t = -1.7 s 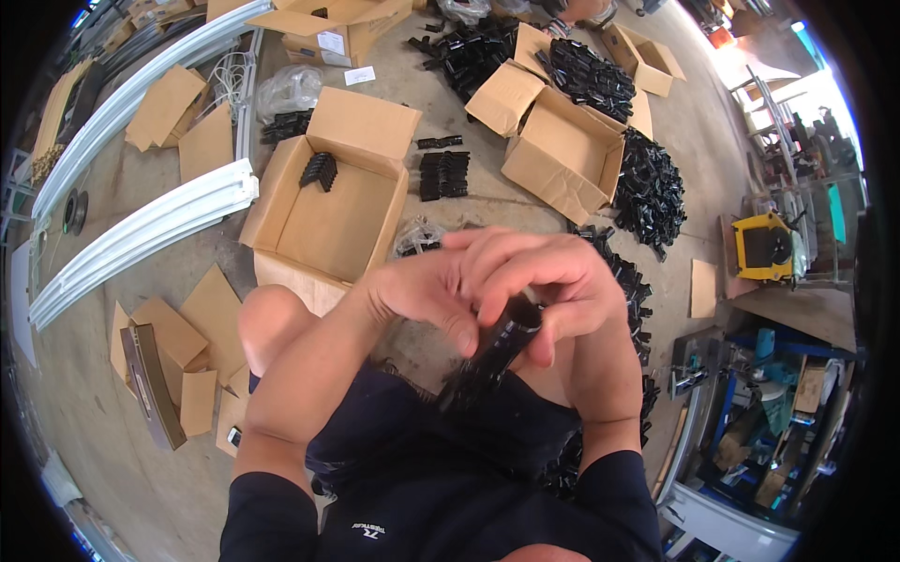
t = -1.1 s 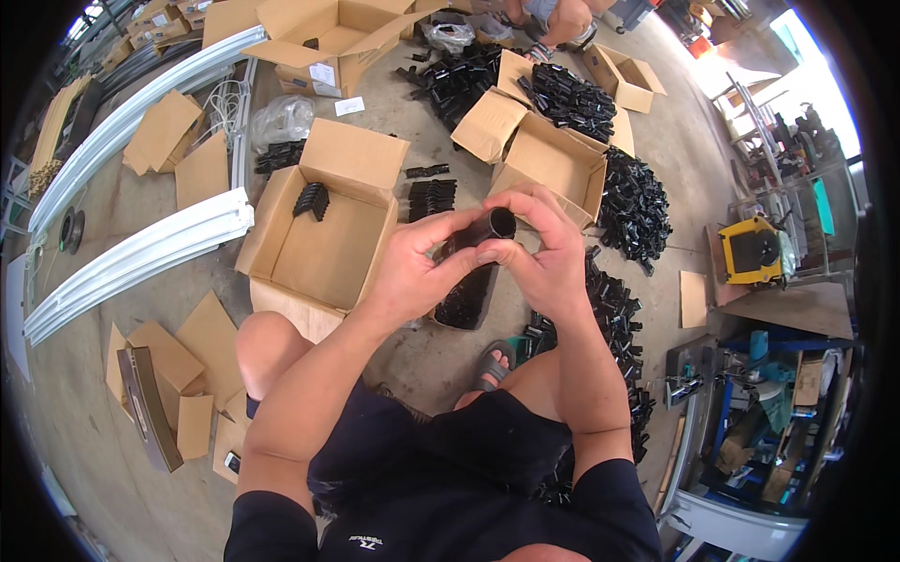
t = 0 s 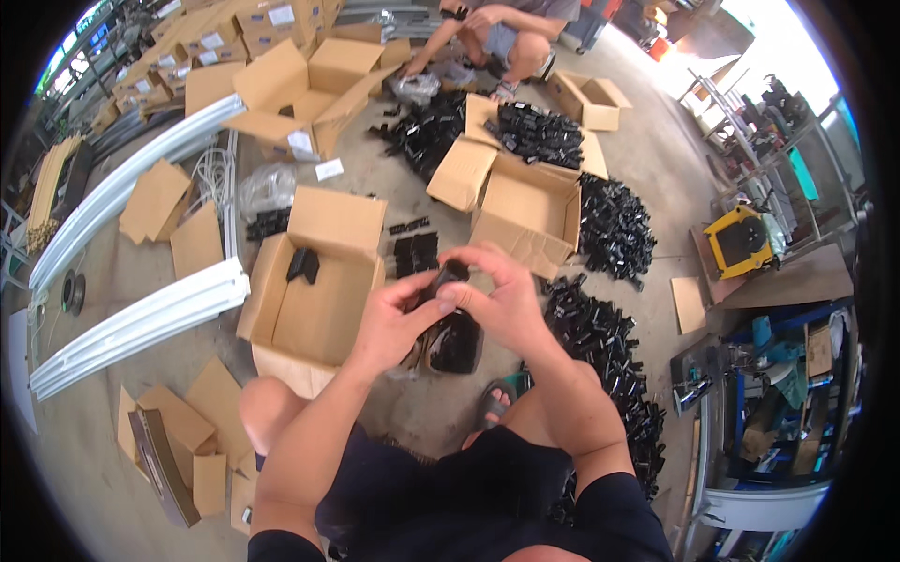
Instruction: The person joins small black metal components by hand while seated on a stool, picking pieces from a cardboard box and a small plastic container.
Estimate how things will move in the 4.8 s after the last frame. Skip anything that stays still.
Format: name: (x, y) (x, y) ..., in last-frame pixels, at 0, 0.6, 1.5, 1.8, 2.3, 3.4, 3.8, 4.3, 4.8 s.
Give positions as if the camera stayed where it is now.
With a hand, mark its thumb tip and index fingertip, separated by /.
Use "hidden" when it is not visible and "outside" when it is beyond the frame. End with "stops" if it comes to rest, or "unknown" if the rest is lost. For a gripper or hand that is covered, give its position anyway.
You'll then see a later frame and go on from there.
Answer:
black metal T-shaped pipe joint: (444, 284) (445, 284) (447, 289) (402, 281) (399, 293) (424, 305) (425, 304) (411, 295) (415, 297)
left hand: (450, 304)/(450, 276) (448, 303)/(449, 279) (442, 294)/(445, 273) (408, 271)/(411, 256) (405, 305)/(393, 278) (422, 322)/(416, 294) (420, 323)/(417, 297) (422, 312)/(420, 291) (417, 304)/(408, 283)
right hand: (445, 294)/(449, 262) (445, 292)/(450, 261) (456, 275)/(451, 249) (463, 289)/(468, 288) (454, 333)/(456, 333) (444, 313)/(439, 302) (437, 320)/(428, 308) (438, 303)/(433, 272) (430, 289)/(428, 267)

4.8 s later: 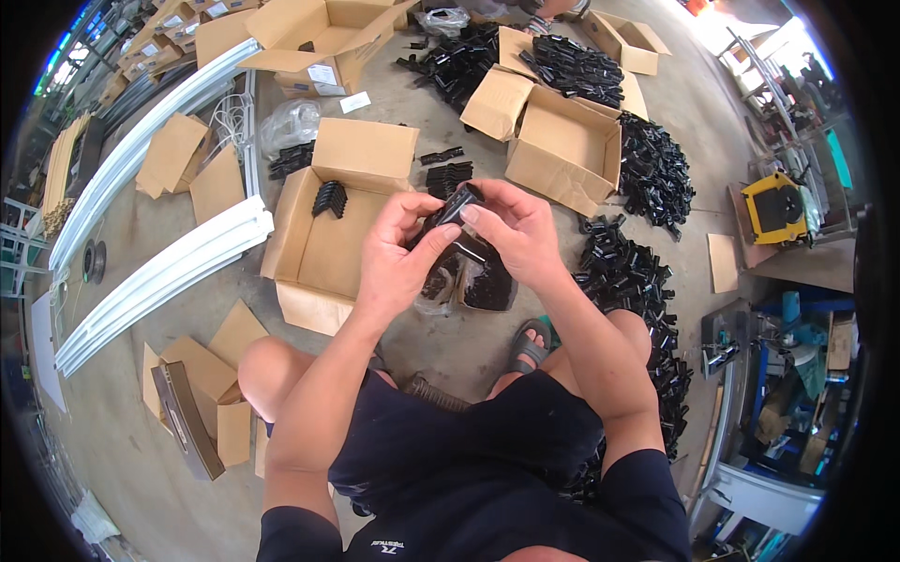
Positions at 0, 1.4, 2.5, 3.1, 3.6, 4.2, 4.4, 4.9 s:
black metal T-shaped pipe joint: (450, 222) (352, 178) (422, 195) (443, 186) stops
small black nut: hidden hidden (494, 182) (464, 177) (459, 185) hidden hidden hidden
left hand: (453, 228)/(443, 206) (331, 168)/(338, 163) (405, 176)/(406, 171) (431, 181)/(426, 173) (439, 184)/(430, 178) (441, 190)/(433, 182) stops
right hand: (467, 213)/(464, 190) (430, 286)/(434, 282) (501, 181)/(493, 173) (472, 182)/(467, 175) (464, 187)/(458, 184) (465, 192)/(461, 187) (464, 194)/(461, 189) (465, 198)/(462, 195)

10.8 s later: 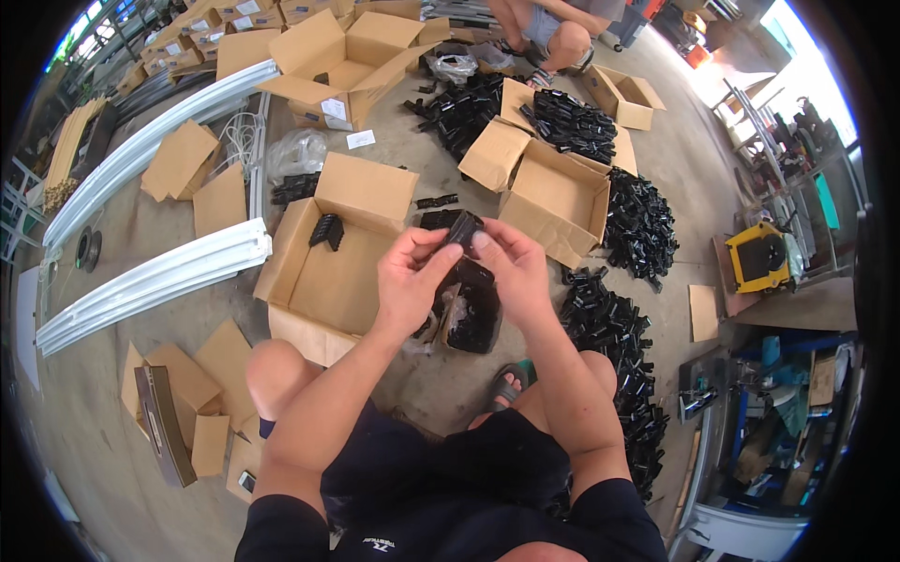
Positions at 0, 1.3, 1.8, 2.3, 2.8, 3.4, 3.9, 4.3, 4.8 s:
black metal T-shaped pipe joint: (461, 242) (467, 236) (476, 259) (453, 256) (467, 272) (474, 261) (470, 258) (473, 253) (416, 226)
left hand: (453, 249)/(449, 234) (459, 263)/(456, 205) (461, 277)/(472, 229) (466, 277)/(456, 226) (473, 304)/(464, 217) (476, 286)/(473, 261) (474, 280)/(477, 254) (474, 277)/(476, 250) (424, 237)/(421, 218)
right hand: (478, 236)/(472, 227) (502, 224)/(483, 220) (493, 241)/(478, 248) (468, 272)/(470, 239) (468, 289)/(464, 258) (477, 271)/(483, 243) (473, 267)/(478, 240) (475, 260)/(480, 237) (482, 250)/(484, 244)

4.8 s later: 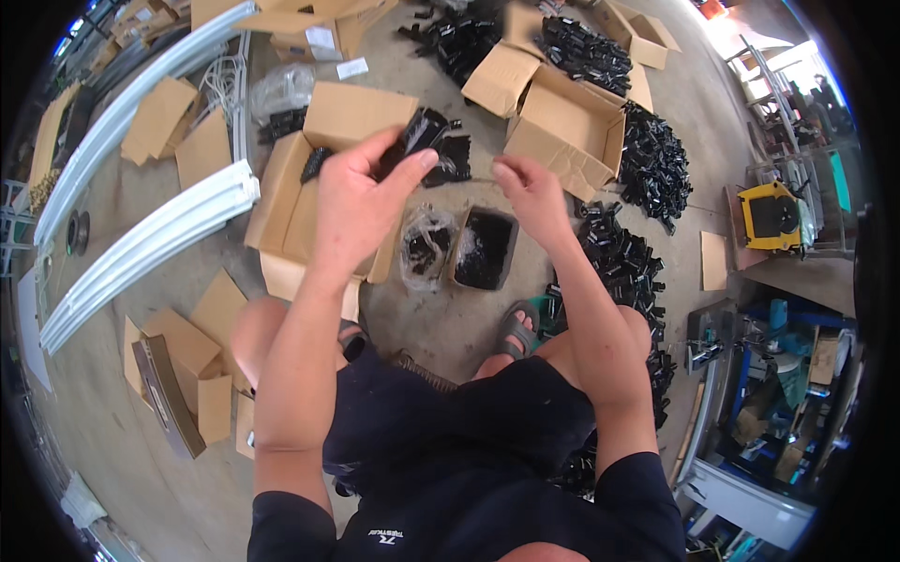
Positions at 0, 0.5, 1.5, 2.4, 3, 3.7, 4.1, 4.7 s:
black metal T-shaped pipe joint: (419, 146) (365, 170) (410, 183) (414, 173) (430, 190) (444, 205) (440, 199) (444, 194)
left hand: (428, 159)/(424, 137) (387, 182)/(372, 159) (419, 198)/(405, 166) (421, 188)/(409, 161) (435, 210)/(420, 180) (442, 226)/(433, 206) (436, 221)/(426, 205) (454, 211)/(450, 181)
right hand: (493, 176)/(495, 169) (420, 253)/(422, 246) (486, 234)/(485, 239) (475, 261)/(476, 258) (501, 211)/(497, 206) (456, 220)/(447, 206) (454, 217)/(443, 198) (465, 194)/(455, 171)

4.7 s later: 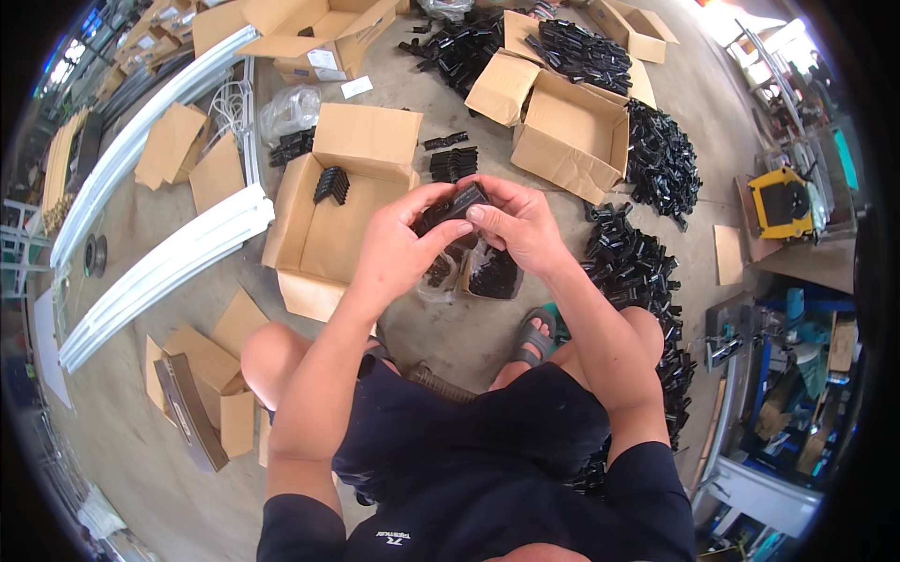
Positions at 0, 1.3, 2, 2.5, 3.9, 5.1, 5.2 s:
black metal T-shaped pipe joint: (450, 211) (431, 208) (442, 192) (447, 192) (460, 189) stops
left hand: (460, 227)/(455, 198) (413, 186)/(421, 177) (431, 189)/(427, 177) (437, 192)/(432, 178) (445, 195)/(443, 181) stops
right hand: (469, 210)/(460, 187) (478, 187)/(471, 179) (462, 195)/(464, 177) (463, 198)/(461, 194) (473, 202)/(474, 199) stops

